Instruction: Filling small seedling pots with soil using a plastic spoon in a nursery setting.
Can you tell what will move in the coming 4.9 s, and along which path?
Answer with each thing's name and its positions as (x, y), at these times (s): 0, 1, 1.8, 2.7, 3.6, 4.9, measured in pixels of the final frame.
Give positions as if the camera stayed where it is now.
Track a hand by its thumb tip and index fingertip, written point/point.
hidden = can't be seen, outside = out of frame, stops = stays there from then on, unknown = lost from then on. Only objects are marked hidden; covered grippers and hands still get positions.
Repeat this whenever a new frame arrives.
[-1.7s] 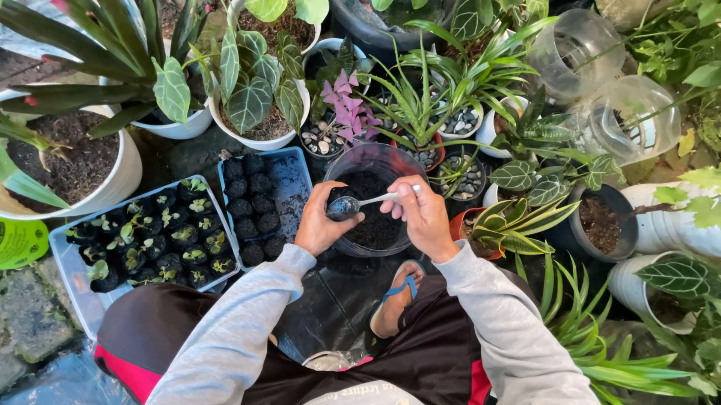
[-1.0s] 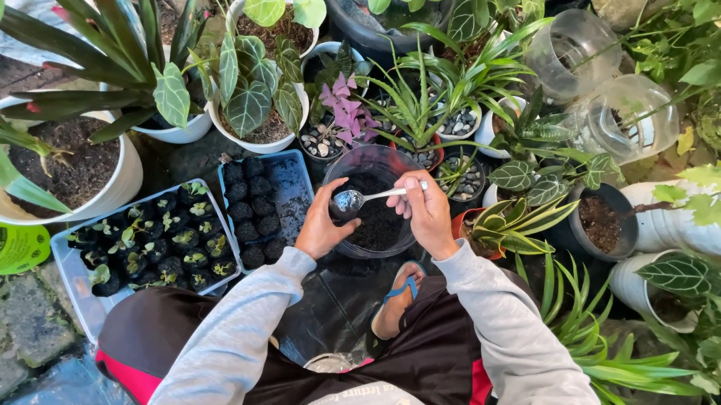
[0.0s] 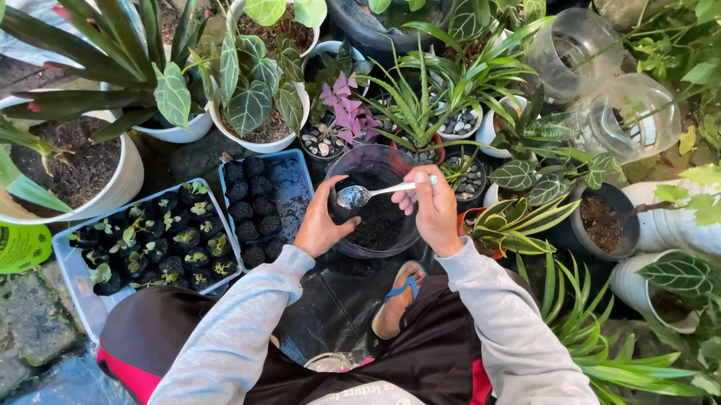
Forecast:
right hand: (422, 173)/(406, 180) (410, 178)/(400, 188) (420, 175)/(407, 187) (415, 175)/(402, 188) stops

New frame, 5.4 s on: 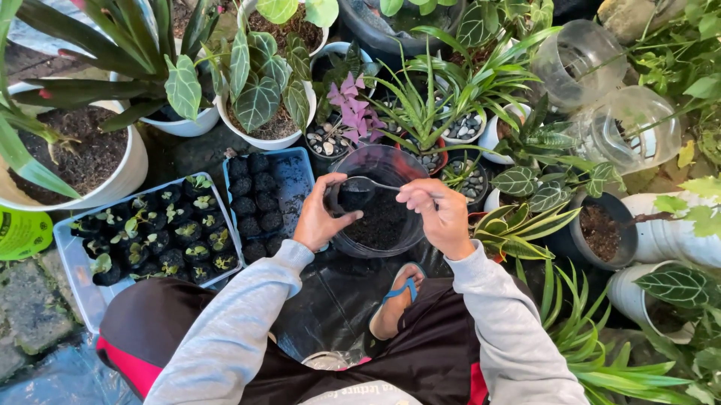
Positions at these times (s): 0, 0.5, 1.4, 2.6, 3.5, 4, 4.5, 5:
right hand: (415, 189)/(404, 189) (403, 181)/(393, 188) (409, 175)/(399, 185) (406, 173)/(398, 183) (408, 172)/(398, 181) (411, 173)/(400, 181) (408, 173)/(397, 182) (404, 170)/(393, 179)

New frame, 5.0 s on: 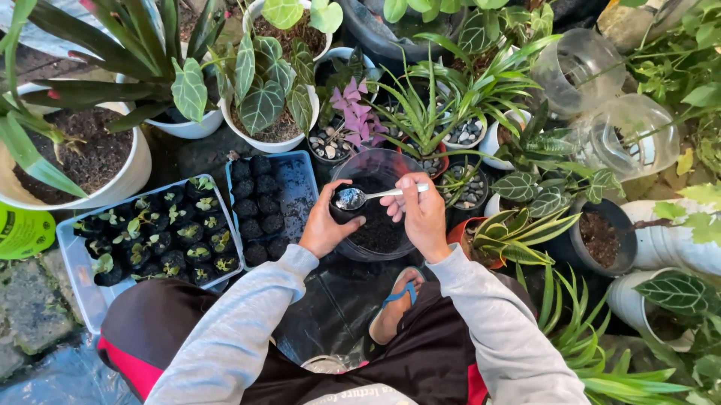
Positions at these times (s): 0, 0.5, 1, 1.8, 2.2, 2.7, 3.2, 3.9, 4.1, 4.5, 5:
spoon: (382, 195) (407, 196) (374, 215) (368, 220) (398, 193) (408, 188) (389, 192) (389, 200) (388, 201) (425, 178) (380, 233)
left hand: (365, 222)/(350, 181) (351, 214)/(330, 182) (358, 221)/(336, 186) (358, 215)/(336, 178) (361, 218)/(339, 181) (370, 231)/(348, 193) (372, 226)/(343, 189) (368, 224)/(354, 185) (366, 224)/(355, 180) (365, 216)/(345, 180) (364, 216)/(348, 178)
right hand: (409, 177)/(399, 186) (433, 179)/(427, 185) (382, 208)/(379, 211) (377, 203)/(369, 215) (424, 174)/(407, 180) (452, 174)/(427, 178) (419, 197)/(406, 197) (417, 202)/(405, 205) (414, 202)/(403, 204) (461, 176)/(445, 179) (381, 224)/(380, 233)

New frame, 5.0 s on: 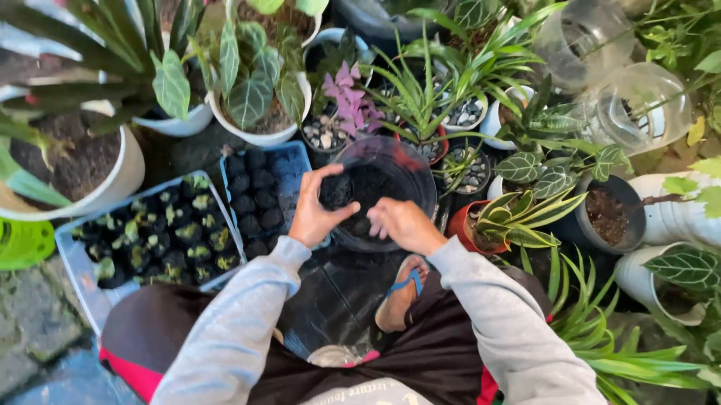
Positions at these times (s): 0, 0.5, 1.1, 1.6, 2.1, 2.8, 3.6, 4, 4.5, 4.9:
spoon: (375, 223) (394, 180) (369, 201) (373, 195) (373, 192) (368, 192) (368, 193) (370, 197) (367, 202) (369, 196)
right hand: (376, 214)/(375, 223) (418, 211)/(406, 200) (377, 217)/(371, 211) (398, 192)/(381, 201) (399, 183)/(385, 195) (386, 196)/(375, 198) (383, 202)/(373, 198) (383, 207)/(373, 204) (384, 203)/(372, 208) (386, 202)/(375, 204)

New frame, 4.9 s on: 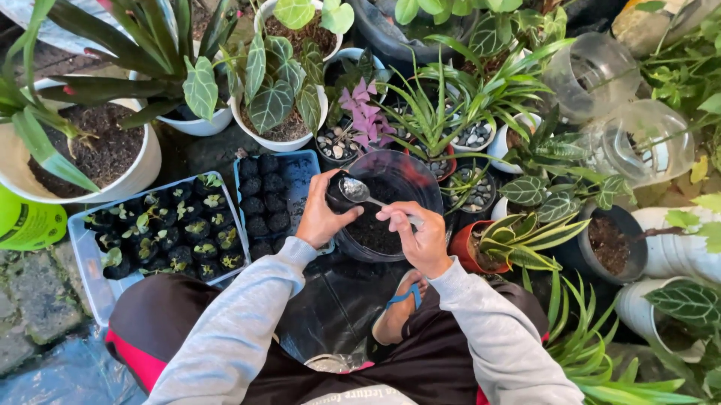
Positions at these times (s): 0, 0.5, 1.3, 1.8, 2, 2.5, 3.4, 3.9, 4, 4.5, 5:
spoon: (380, 204) (382, 205) (381, 201) (412, 182) (393, 191) (397, 190) (393, 201) (387, 198) stops
right hand: (396, 210)/(385, 211) (407, 200)/(390, 209) (406, 188)/(391, 198) (450, 178)/(430, 180) (424, 181)/(408, 187) (433, 180)/(415, 186) (414, 195)/(401, 203) (417, 186)/(400, 196) (412, 185)/(397, 197) (409, 184)/(396, 192) (418, 181)/(403, 190)

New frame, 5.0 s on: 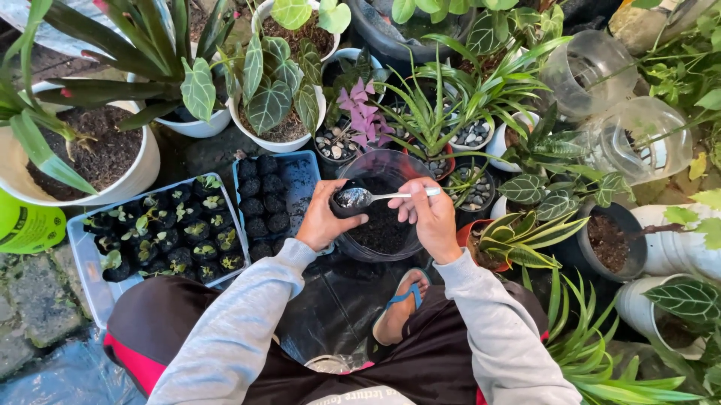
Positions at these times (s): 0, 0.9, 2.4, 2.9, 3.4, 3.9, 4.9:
spoon: (389, 196) (416, 178) (400, 197) (418, 186) (387, 190) stops
right hand: (419, 182)/(403, 191) (446, 172)/(427, 173) (424, 183)/(407, 186) (460, 180)/(437, 179) (416, 204)/(405, 200) stops

